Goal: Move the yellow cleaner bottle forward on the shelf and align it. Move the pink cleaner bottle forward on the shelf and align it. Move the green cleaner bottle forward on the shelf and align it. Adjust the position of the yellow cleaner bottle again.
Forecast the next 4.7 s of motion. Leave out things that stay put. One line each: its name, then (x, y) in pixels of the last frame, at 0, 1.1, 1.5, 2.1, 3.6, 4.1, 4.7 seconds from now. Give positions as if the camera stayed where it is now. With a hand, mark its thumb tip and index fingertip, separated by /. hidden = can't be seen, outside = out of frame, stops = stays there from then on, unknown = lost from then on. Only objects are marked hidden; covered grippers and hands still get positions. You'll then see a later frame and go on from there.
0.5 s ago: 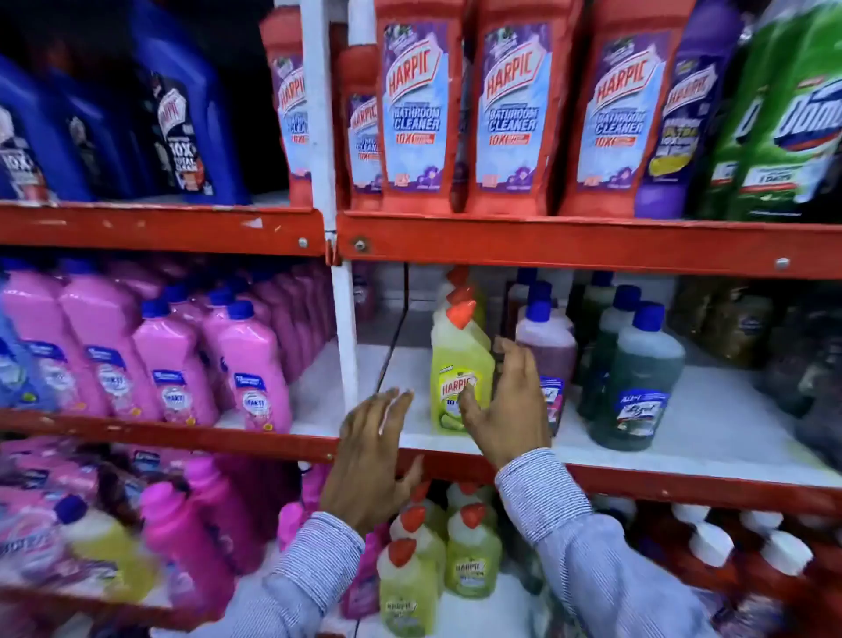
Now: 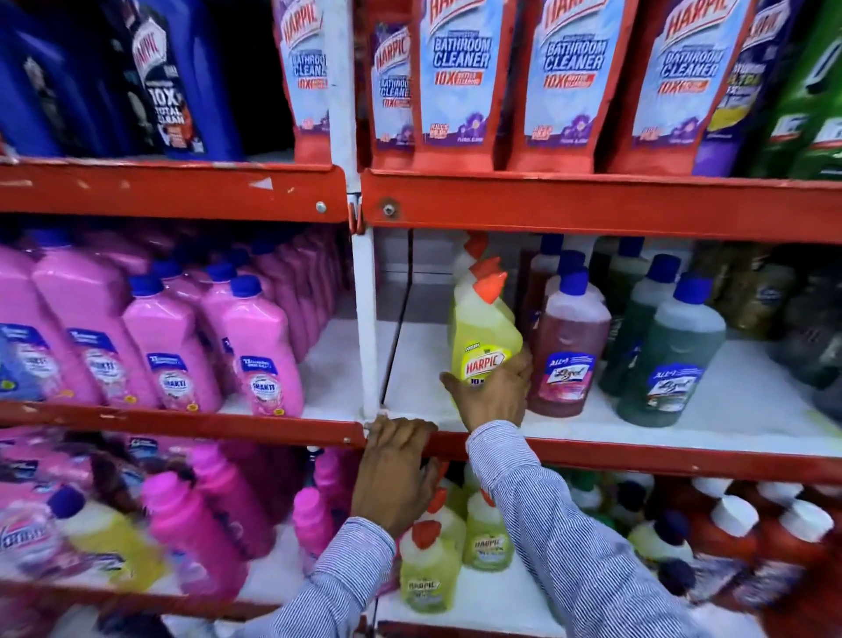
yellow Harpic bottle with orange cap: (485, 339) (489, 369) stops
pink Lizol bottle with blue cap: (568, 349) (570, 341) (572, 346) (598, 362) (593, 368) stops
green Lizol bottle with blue cap: (671, 355) (671, 355) (671, 355) (671, 355) (694, 373) stops
left hand: (438, 465)/(436, 433) (443, 458)/(436, 431) (440, 462)/(437, 433) (449, 459)/(446, 431) (452, 449)/(440, 429) (466, 427)/(467, 398) (466, 429)/(463, 401)
right hand: (436, 377)/(514, 353) (533, 386)/(602, 367) (529, 389)/(595, 377) (552, 411)/(623, 387) (680, 416)/(740, 403) (513, 431)/(508, 388) (503, 427)/(508, 393)

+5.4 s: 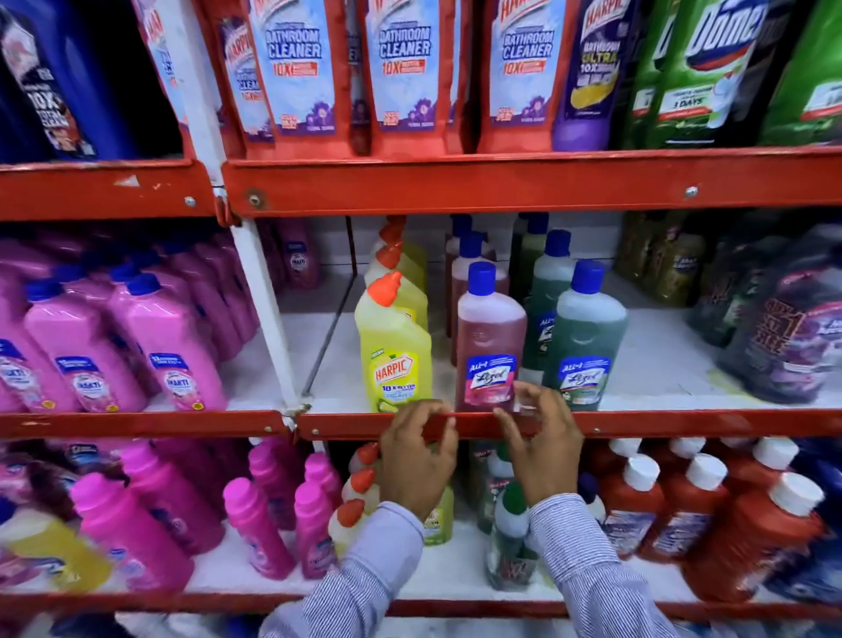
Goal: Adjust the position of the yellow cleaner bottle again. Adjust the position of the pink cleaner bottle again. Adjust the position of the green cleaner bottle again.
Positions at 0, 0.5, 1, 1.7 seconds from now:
left hand: (450, 420)/(449, 408) (469, 393)/(462, 384) (531, 415)/(531, 394) (567, 398)/(541, 377)
right hand: (500, 411)/(516, 389) (504, 417)/(505, 371) (586, 403)/(614, 390) (593, 411)/(593, 370)

